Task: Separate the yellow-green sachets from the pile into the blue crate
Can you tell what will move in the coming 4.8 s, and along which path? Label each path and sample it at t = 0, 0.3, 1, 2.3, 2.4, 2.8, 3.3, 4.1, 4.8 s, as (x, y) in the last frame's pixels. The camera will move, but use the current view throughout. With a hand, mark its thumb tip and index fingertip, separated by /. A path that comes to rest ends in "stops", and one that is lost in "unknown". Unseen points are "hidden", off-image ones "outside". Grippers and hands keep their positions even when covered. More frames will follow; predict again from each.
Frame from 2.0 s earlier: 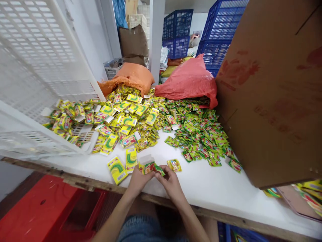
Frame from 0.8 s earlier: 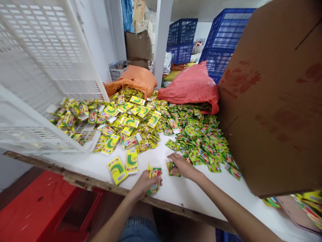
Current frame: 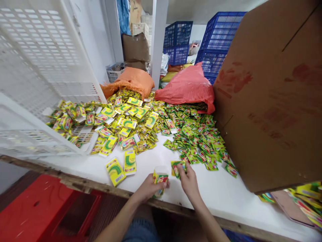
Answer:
small yellow-green carton: (160, 182) (161, 186) (163, 184) (162, 185) (161, 185) (162, 185) (162, 187) stops
bunch of yellow-green sachets: (178, 167) (166, 172) (168, 175) hidden hidden hidden hidden hidden hidden
left hand: (169, 185)/(169, 182) (171, 186)/(170, 185) (171, 188)/(171, 187) (170, 182)/(169, 176) (168, 181)/(168, 176) (166, 181)/(160, 166) (161, 182)/(164, 180) (163, 182)/(167, 180) (165, 175)/(167, 175)
right hand: (175, 165)/(175, 167) (167, 171)/(165, 170) (169, 175)/(169, 175) (165, 174)/(164, 179) (164, 176)/(163, 181) (169, 182)/(171, 175) (172, 181)/(167, 178) (171, 184)/(168, 181) (171, 176)/(169, 177)

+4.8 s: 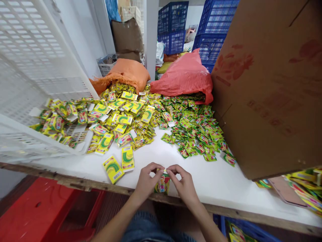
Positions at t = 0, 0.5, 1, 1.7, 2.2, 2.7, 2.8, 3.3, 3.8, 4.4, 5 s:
small yellow-green carton: (127, 158) (127, 158) (127, 158) (127, 158) (127, 158) (127, 158) (132, 162) (139, 159) (144, 167) (146, 172) (147, 174)
bunch of yellow-green sachets: hidden hidden hidden hidden hidden hidden hidden hidden (176, 159) (219, 156) (218, 167)
left hand: (162, 171)/(165, 170) (161, 173)/(164, 170) (162, 177)/(158, 166) (163, 180)/(158, 166) (164, 183)/(161, 169) (122, 165)/(134, 155) (126, 165)/(136, 155) (139, 165)/(140, 155) (142, 159)/(144, 155) (145, 164)/(150, 163) (147, 163)/(152, 164)
right hand: (169, 171)/(167, 173) (167, 174)/(165, 170) (162, 172)/(161, 174) (163, 176)/(159, 180) (176, 182)/(172, 178) (207, 196)/(203, 188) (190, 175)/(186, 171) (141, 146)/(142, 138) (173, 164)/(174, 161) (219, 158)/(219, 156) (215, 166)/(218, 169)

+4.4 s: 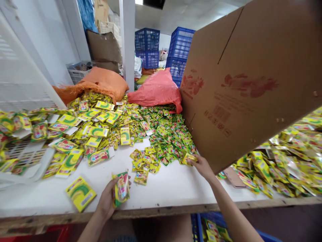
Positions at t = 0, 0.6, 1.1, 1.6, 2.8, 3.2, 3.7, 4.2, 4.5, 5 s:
small yellow-green carton: (121, 188) (123, 191) (132, 188) (131, 194) (139, 186) (138, 187) (138, 195) (137, 196) (136, 194) (134, 193)
bunch of yellow-green sachets: (189, 159) (189, 169) (179, 173) (179, 176) (156, 182) (156, 179) (145, 182) (141, 183) (142, 183) hidden
left hand: (121, 179)/(127, 177) (123, 178)/(129, 178) (141, 186)/(142, 182) (142, 188)/(142, 185) (151, 188)/(151, 176) (151, 186)/(150, 178) (152, 197)/(151, 191) (151, 196)/(151, 190) (150, 193)/(150, 182) (141, 187)/(134, 174)
right hand: (189, 160)/(189, 159) (187, 169)/(189, 171) (180, 171)/(184, 170) (179, 174)/(185, 173) (157, 175)/(157, 172) (155, 176)/(160, 169) (148, 179)/(145, 178) (144, 180)/(141, 180) (145, 181)/(145, 178) (146, 187)/(147, 179)

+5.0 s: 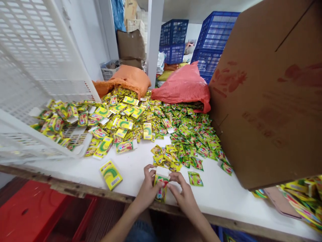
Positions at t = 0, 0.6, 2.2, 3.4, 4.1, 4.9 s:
small yellow-green carton: (111, 175) (111, 175) (116, 173) (153, 181) (174, 190) (172, 190)
bunch of yellow-green sachets: (195, 179) (195, 179) (195, 179) (195, 179) (183, 188) (193, 179)
left hand: (165, 181)/(157, 168) (162, 180)/(164, 173) (123, 168)/(116, 160) (159, 175)/(158, 174) (185, 193)/(185, 187) (181, 194)/(179, 190)

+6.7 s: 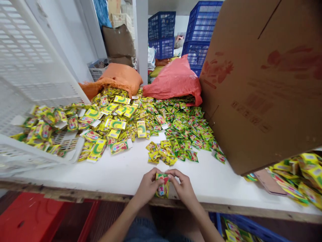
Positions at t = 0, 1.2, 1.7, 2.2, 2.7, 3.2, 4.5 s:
small yellow-green carton: (120, 147) (120, 147) (120, 147) (124, 155) (135, 167) (140, 169) (164, 182)
bunch of yellow-green sachets: hidden hidden hidden (168, 161) (159, 166) (196, 157) (173, 166)
left hand: (164, 179)/(163, 179) (162, 175)/(164, 175) (163, 183)/(165, 176) (127, 158)/(123, 151) (138, 169)/(133, 168) (143, 167)/(141, 164) (171, 188)/(166, 186)
right hand: (169, 175)/(166, 174) (168, 177)/(165, 176) (165, 181)/(163, 179) (216, 194)/(215, 192) (162, 161)/(159, 158) (197, 154)/(194, 155) (175, 166)/(172, 163)

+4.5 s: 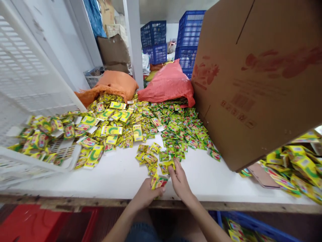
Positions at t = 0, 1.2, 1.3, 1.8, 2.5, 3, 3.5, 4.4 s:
small yellow-green carton: (159, 183) (156, 185) (155, 183) (151, 185) (155, 184) (154, 183) (154, 183) hidden
bunch of yellow-green sachets: (168, 167) (162, 178) (160, 176) hidden hidden hidden hidden hidden
left hand: (166, 189)/(162, 187) (165, 190)/(163, 189) (165, 188)/(164, 190) (161, 183)/(163, 180) (157, 180)/(157, 175) (155, 178)/(157, 176) (155, 173)/(156, 173) (117, 139)/(108, 133)
right hand: (170, 166)/(167, 163) (167, 178)/(162, 182) (165, 177)/(158, 175) (159, 178)/(156, 180) (164, 177)/(161, 175) (161, 179)/(158, 175) (161, 174)/(159, 175) (191, 201)/(188, 194)

